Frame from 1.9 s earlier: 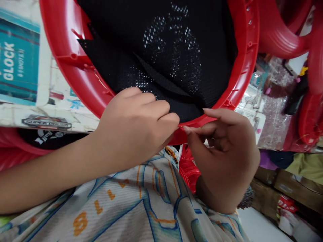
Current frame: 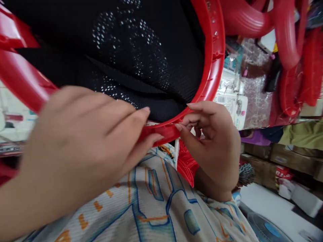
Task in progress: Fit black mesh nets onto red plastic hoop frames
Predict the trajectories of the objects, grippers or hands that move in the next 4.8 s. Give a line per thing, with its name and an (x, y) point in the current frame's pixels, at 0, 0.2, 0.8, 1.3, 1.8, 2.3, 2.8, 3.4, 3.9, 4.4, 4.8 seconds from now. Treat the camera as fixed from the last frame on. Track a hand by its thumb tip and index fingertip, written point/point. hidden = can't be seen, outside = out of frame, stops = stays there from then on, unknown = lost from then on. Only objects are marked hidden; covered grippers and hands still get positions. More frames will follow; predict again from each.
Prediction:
red plastic hoop frame: (101, 40) (101, 43) (101, 42) (104, 40) (107, 38) (103, 40) (100, 41) (103, 43) (109, 43) (103, 42) (106, 41)
left hand: (151, 132)/(143, 116) (163, 127)/(157, 131) (162, 121)/(157, 134) (158, 123)/(148, 134) (151, 122)/(138, 136) (156, 127)/(151, 139) (154, 125)/(149, 136) (151, 124)/(142, 139) (142, 128)/(136, 139) (160, 130)/(159, 131) (163, 124)/(157, 135)
right hand: (182, 127)/(187, 106) (183, 128)/(188, 106) (185, 124)/(178, 112) (186, 122)/(170, 108) (183, 123)/(188, 101) (175, 134)/(165, 119) (175, 130)/(179, 101) unknown

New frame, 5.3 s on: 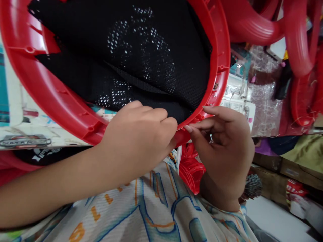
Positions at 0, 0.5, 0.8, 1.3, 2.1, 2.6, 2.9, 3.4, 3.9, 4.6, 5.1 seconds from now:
red plastic hoop frame: (115, 47) (123, 49) (121, 49) (118, 47) (115, 49) (113, 47) (114, 48) (117, 48) (124, 49) (121, 49) (122, 51)
left hand: (174, 127)/(157, 139) (169, 131)/(149, 142) (172, 131)/(149, 140) (171, 129)/(151, 139) (154, 131)/(135, 141) (171, 130)/(169, 132) (174, 127)/(167, 138) (168, 128)/(164, 138) (173, 132)/(160, 141) (170, 132)/(154, 141) (168, 130)/(151, 141)
right hand: (189, 128)/(202, 106) (185, 137)/(189, 114) (183, 135)/(187, 112) (197, 136)/(208, 104) (191, 132)/(202, 110) (187, 134)/(197, 109) unknown

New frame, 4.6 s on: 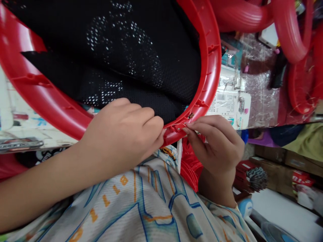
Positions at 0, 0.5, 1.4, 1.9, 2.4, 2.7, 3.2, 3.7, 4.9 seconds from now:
red plastic hoop frame: (102, 43) (103, 45) (105, 53) (115, 55) (116, 52) (120, 55) (123, 54) (124, 51) (122, 54)
left hand: (162, 125)/(147, 137) (159, 124)/(144, 137) (152, 125)/(161, 124) (154, 125)/(172, 122) (159, 131)/(172, 122) (154, 130)/(171, 124) (149, 130)/(176, 122) (151, 131)/(177, 123) (154, 136)/(177, 128)
right hand: (186, 130)/(187, 129) (186, 119)/(186, 125) (187, 117)/(185, 125) (194, 117)/(202, 130) (193, 115)/(191, 124) (190, 118)/(186, 121) (186, 119)/(187, 126) (187, 114)/(191, 124) unknown

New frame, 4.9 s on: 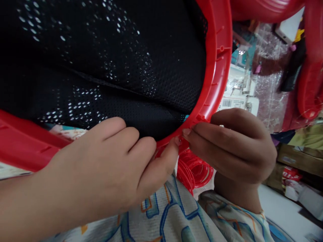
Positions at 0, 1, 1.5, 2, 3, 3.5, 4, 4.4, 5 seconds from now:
red plastic hoop frame: (91, 47) (91, 52) (92, 50) (97, 50) (88, 51) (91, 52) (92, 55) (90, 54) (86, 52)
left hand: (143, 157)/(173, 145) (141, 151)/(170, 148) (147, 159)/(167, 148) (149, 149)/(144, 152) (151, 144)/(135, 157) (151, 144)/(139, 153) (152, 145)/(134, 152) (157, 146)/(132, 153) (155, 139)/(126, 156)

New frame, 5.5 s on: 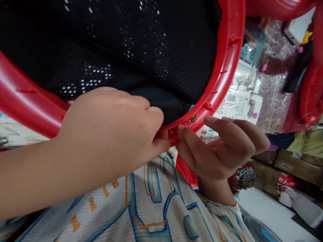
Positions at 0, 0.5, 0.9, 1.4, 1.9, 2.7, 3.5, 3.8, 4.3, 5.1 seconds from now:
red plastic hoop frame: (111, 30) (112, 30) (112, 34) (111, 33) (111, 25) (151, 65) (154, 53) (149, 61) stops
left hand: (166, 125)/(135, 133) (158, 125)/(141, 131) (160, 127)/(143, 130) (163, 130)/(144, 134) unknown
right hand: (180, 129)/(180, 131) (185, 128)/(191, 118) (190, 124)/(189, 118) (190, 121)/(194, 117) (187, 120)/(189, 117) (206, 121)/(210, 126) unknown

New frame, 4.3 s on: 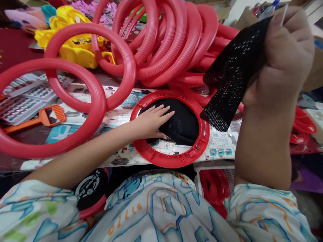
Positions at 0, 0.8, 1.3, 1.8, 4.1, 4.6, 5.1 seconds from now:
red plastic hoop frame: (170, 128) (170, 128) (170, 128) (170, 128) (170, 128) (176, 139) (172, 142)
black mesh net with white logo: (233, 74) (225, 100) (172, 137) (161, 201) (204, 178) (178, 129) (177, 130)
left hand: (164, 137)/(173, 113) (175, 125)/(177, 108) (188, 112)/(180, 97) (123, 190)/(155, 177) (168, 163)/(171, 161) (176, 101)/(170, 105) (173, 104)/(171, 104)
right hand: (270, 5)/(275, 24) (269, 35)/(269, 50) (226, 72)/(177, 87) (181, 221)/(180, 204) (241, 180)/(230, 173) (181, 99)/(180, 103) (181, 102)/(179, 105)

